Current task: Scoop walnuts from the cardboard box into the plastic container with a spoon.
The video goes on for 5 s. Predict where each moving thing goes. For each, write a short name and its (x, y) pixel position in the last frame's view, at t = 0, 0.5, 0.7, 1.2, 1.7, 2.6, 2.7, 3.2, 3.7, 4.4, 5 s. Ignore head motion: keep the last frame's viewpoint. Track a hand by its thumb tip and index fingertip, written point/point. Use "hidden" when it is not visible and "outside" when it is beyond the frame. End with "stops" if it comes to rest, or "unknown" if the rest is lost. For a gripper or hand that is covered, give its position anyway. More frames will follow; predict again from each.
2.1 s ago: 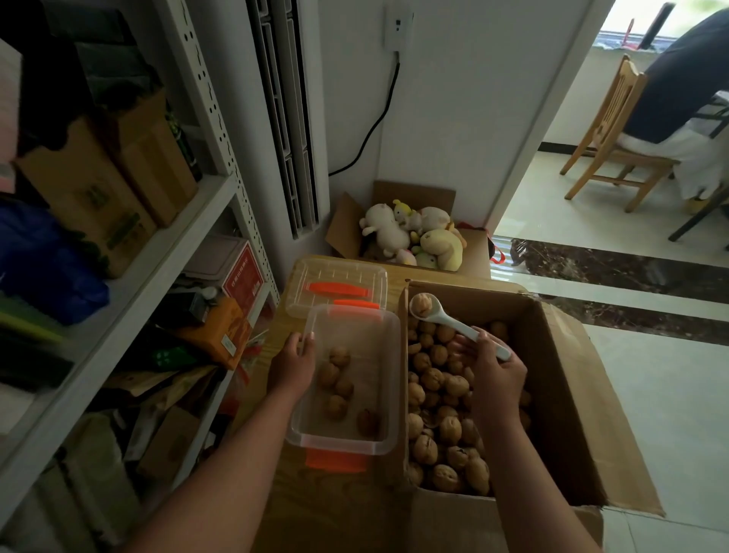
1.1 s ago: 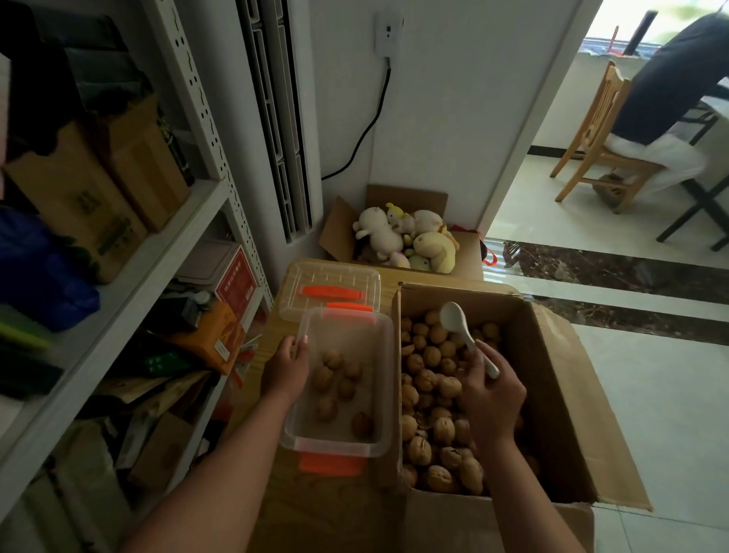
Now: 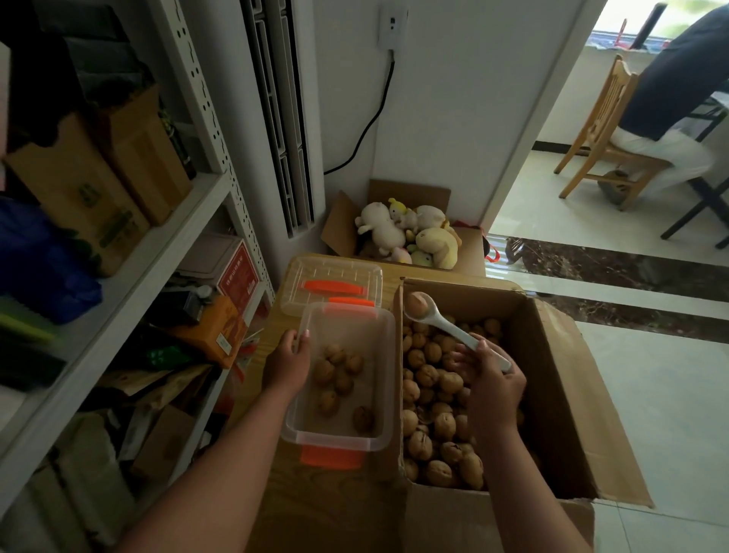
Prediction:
white plastic spoon: (451, 328) (447, 326) (472, 336) (438, 333) (451, 342) (408, 346) (407, 346) (447, 336) (427, 330) (433, 333) (474, 335)
brown walnut: (417, 304) (319, 409) stops
brown walnut: hidden hidden hidden (420, 327) (422, 322) (352, 356) (341, 360) hidden hidden hidden hidden
brown walnut: hidden hidden hidden hidden hidden hidden hidden (411, 318) (409, 314) (392, 306) hidden
right hand: (482, 344)/(472, 336) (464, 349)/(459, 333) (475, 348)/(477, 334) (442, 340)/(442, 330) (470, 352)/(463, 348) (429, 361)/(420, 348) (427, 363)/(419, 349) (455, 355)/(453, 339) (434, 336)/(431, 327) (463, 346)/(451, 339) (489, 355)/(485, 340)

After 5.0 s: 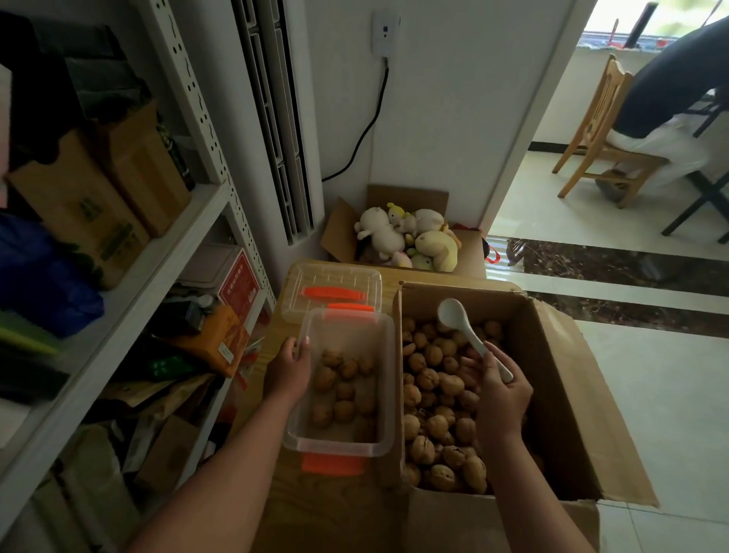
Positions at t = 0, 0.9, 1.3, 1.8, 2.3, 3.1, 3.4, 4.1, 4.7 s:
white plastic spoon: (473, 337) (443, 342) (453, 329) (437, 332) (463, 355) (461, 350) (427, 344) (480, 372) (478, 390)
brown walnut: (427, 331) (422, 328) (424, 307) hidden hidden hidden hidden hidden hidden
brown walnut: hidden hidden hidden hidden (433, 355) (424, 330) (374, 355) hidden hidden
brown walnut: hidden hidden hidden hidden hidden hidden hidden (452, 384) (437, 389)
right hand: (489, 357)/(484, 342) (454, 346)/(449, 339) (478, 343)/(468, 336) (466, 351)/(455, 339) (469, 373)/(467, 355) (494, 362)/(479, 353) (459, 358)/(447, 350) (496, 379)/(490, 370) (511, 384)/(501, 385)

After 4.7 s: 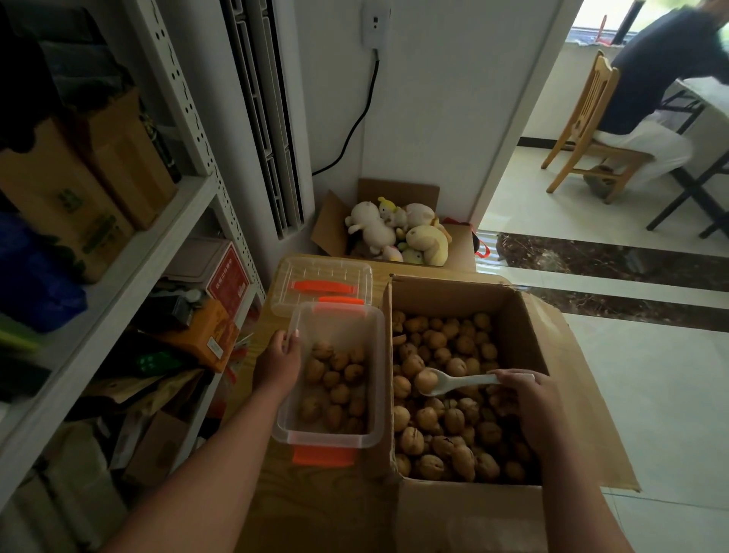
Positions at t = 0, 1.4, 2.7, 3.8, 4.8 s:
white plastic spoon: (467, 381) (484, 339) (471, 382) (381, 345) (434, 376)
brown walnut: hidden hidden (418, 397) (314, 370) hidden
right hand: (499, 374)/(489, 376) (495, 344)/(495, 335) (498, 365)/(493, 374) (404, 350)/(395, 344) (451, 365)/(447, 373)

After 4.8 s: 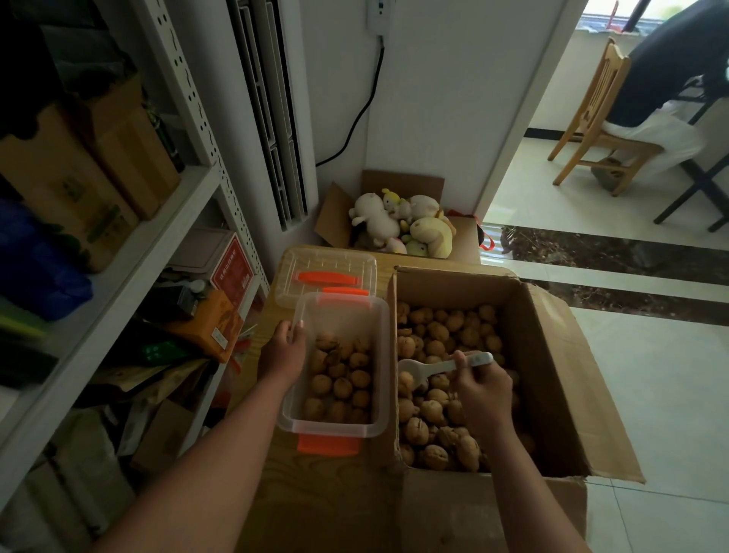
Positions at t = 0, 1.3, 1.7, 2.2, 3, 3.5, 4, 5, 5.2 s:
white plastic spoon: (439, 367) (475, 366) (460, 376) (469, 392) (393, 340) (437, 381) (457, 376) (485, 350) (473, 365)
brown walnut: hidden (431, 413) (431, 413) (427, 414) (335, 350) hidden hidden hidden hidden
brown walnut: hidden hidden hidden hidden hidden (406, 414) (410, 392) hidden hidden
right hand: (456, 356)/(452, 364) (482, 362)/(478, 366) (479, 358)/(474, 365) (496, 365)/(486, 371) (414, 341)/(404, 337) (451, 365)/(447, 370) (490, 350)/(478, 362) (493, 343)/(490, 344) (482, 362)/(479, 358)

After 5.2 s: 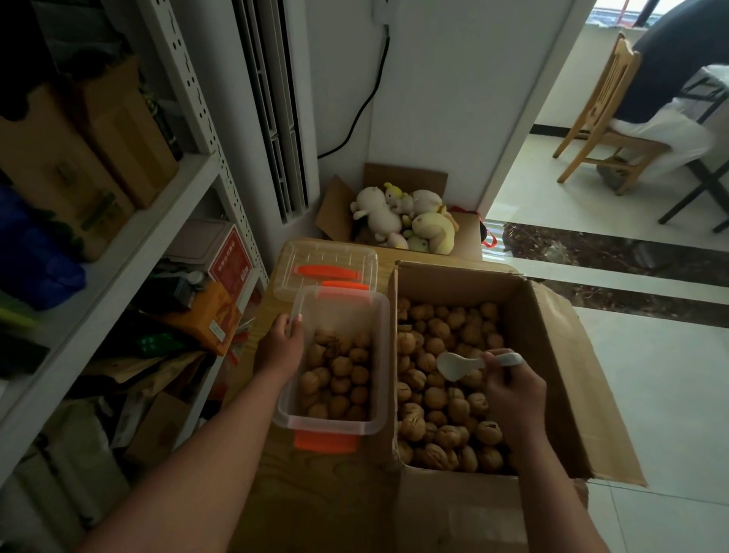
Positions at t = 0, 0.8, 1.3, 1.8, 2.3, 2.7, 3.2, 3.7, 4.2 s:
white plastic spoon: (475, 364) (468, 341) (446, 318) (439, 348) (457, 326) (425, 314) (447, 359) (450, 369) (456, 329)
brown walnut: hidden hidden (404, 344) (404, 344) (411, 309) (354, 350) hidden hidden hidden
brown walnut: hidden hidden hidden hidden hidden (402, 374) (402, 374) (403, 371) (406, 322)
right hand: (484, 360)/(481, 356) (512, 342)/(494, 344) (463, 332)/(457, 321) (456, 346)/(449, 346) (495, 332)/(479, 331) (440, 331)/(435, 315) (463, 354)/(459, 354) (472, 359)/(466, 368) (497, 324)/(483, 331)

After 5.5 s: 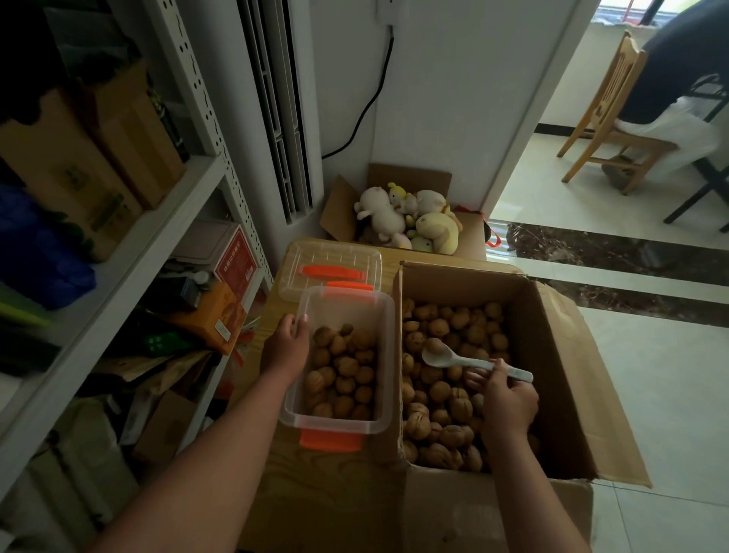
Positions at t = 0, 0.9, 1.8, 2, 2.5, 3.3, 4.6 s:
white plastic spoon: (470, 363) (454, 306) (485, 367) (495, 366) (438, 310) (506, 366) (449, 319)
brown walnut: hidden hidden (451, 373) (445, 354) (368, 335) hidden hidden
right hand: (500, 361)/(485, 366) (467, 319)/(463, 308) (500, 357)/(492, 369) (530, 364)/(514, 370) (462, 319)/(453, 309) (518, 360)/(514, 358) (481, 314)/(469, 313)

